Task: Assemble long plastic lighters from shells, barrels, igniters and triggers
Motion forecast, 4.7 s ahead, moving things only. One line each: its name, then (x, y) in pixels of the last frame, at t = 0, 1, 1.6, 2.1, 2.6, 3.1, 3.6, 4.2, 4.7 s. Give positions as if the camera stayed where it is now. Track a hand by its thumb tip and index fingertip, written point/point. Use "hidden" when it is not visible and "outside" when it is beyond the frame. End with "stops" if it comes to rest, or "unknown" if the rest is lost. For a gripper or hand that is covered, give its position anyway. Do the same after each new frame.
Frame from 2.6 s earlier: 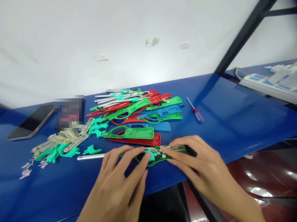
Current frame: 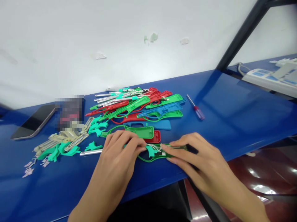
left hand: (141, 144)/(144, 148) (145, 154)/(149, 152) (146, 151)/(148, 151) (144, 156)/(148, 148) (142, 161)/(148, 156) (139, 169)/(147, 159) (115, 157)/(122, 151) (117, 154)/(125, 160) (119, 154)/(125, 157)
right hand: (172, 158)/(161, 147) (173, 157)/(161, 146) (173, 157)/(160, 148) (173, 158)/(161, 148) (180, 156)/(163, 154) (184, 164)/(163, 155) (186, 158)/(162, 153) (183, 159)/(165, 154) (172, 164)/(168, 142)

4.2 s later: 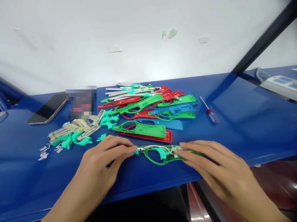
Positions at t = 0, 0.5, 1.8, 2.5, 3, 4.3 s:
left hand: (129, 148)/(137, 154) (131, 148)/(137, 152) (145, 148)/(156, 145) (146, 150)/(158, 146) (146, 149)/(155, 152) (148, 152)/(157, 151)
right hand: (195, 160)/(177, 154) (184, 164)/(183, 142) (168, 158)/(160, 148) (168, 158)/(159, 144) (167, 159)/(159, 151) (173, 159)/(160, 159)

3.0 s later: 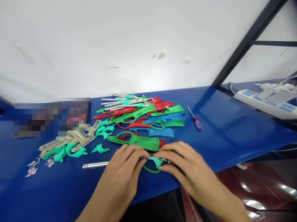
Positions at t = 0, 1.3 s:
right hand: (161, 166)/(154, 158) (166, 165)/(155, 166)

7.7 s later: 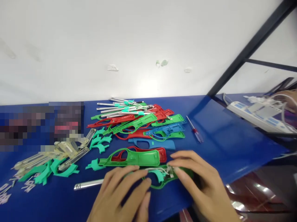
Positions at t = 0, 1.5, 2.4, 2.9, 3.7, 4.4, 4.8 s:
green lighter shell half: (132, 158) (163, 169) (175, 172) (173, 170) (168, 175) stops
right hand: (176, 167)/(169, 165) (193, 165)/(182, 153) (200, 165)/(195, 164) (192, 167)/(191, 171) (187, 178)/(182, 170) (186, 178)/(181, 169) (185, 178)/(179, 169)

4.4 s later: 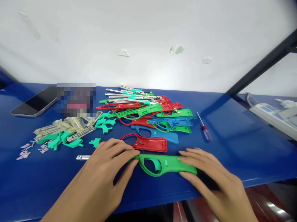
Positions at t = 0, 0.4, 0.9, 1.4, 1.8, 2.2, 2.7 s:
green lighter body with metal barrel: (154, 166) (154, 166) (153, 166) (153, 166) (153, 165) (153, 168) (147, 168)
green lighter shell half: (165, 164) (165, 164) (164, 164) (164, 164) (164, 162) (164, 166) (162, 171)
left hand: (137, 159)/(143, 154) (138, 157)/(142, 156) (138, 160)/(140, 158) (137, 159)/(140, 157) (139, 150)/(140, 160) (135, 159)/(137, 161) (122, 172)/(145, 159)
right hand: (185, 171)/(181, 162) (184, 171)/(179, 161) (185, 170)/(179, 160) (183, 170)/(178, 159) (182, 171)/(177, 161) (182, 173)/(180, 166) (181, 176)/(175, 161)

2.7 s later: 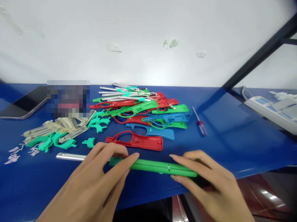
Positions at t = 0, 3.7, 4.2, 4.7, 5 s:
green lighter body with metal barrel: (142, 166) hidden hidden (138, 160) (138, 161)
green lighter shell half: (157, 168) hidden hidden (141, 179) (143, 177)

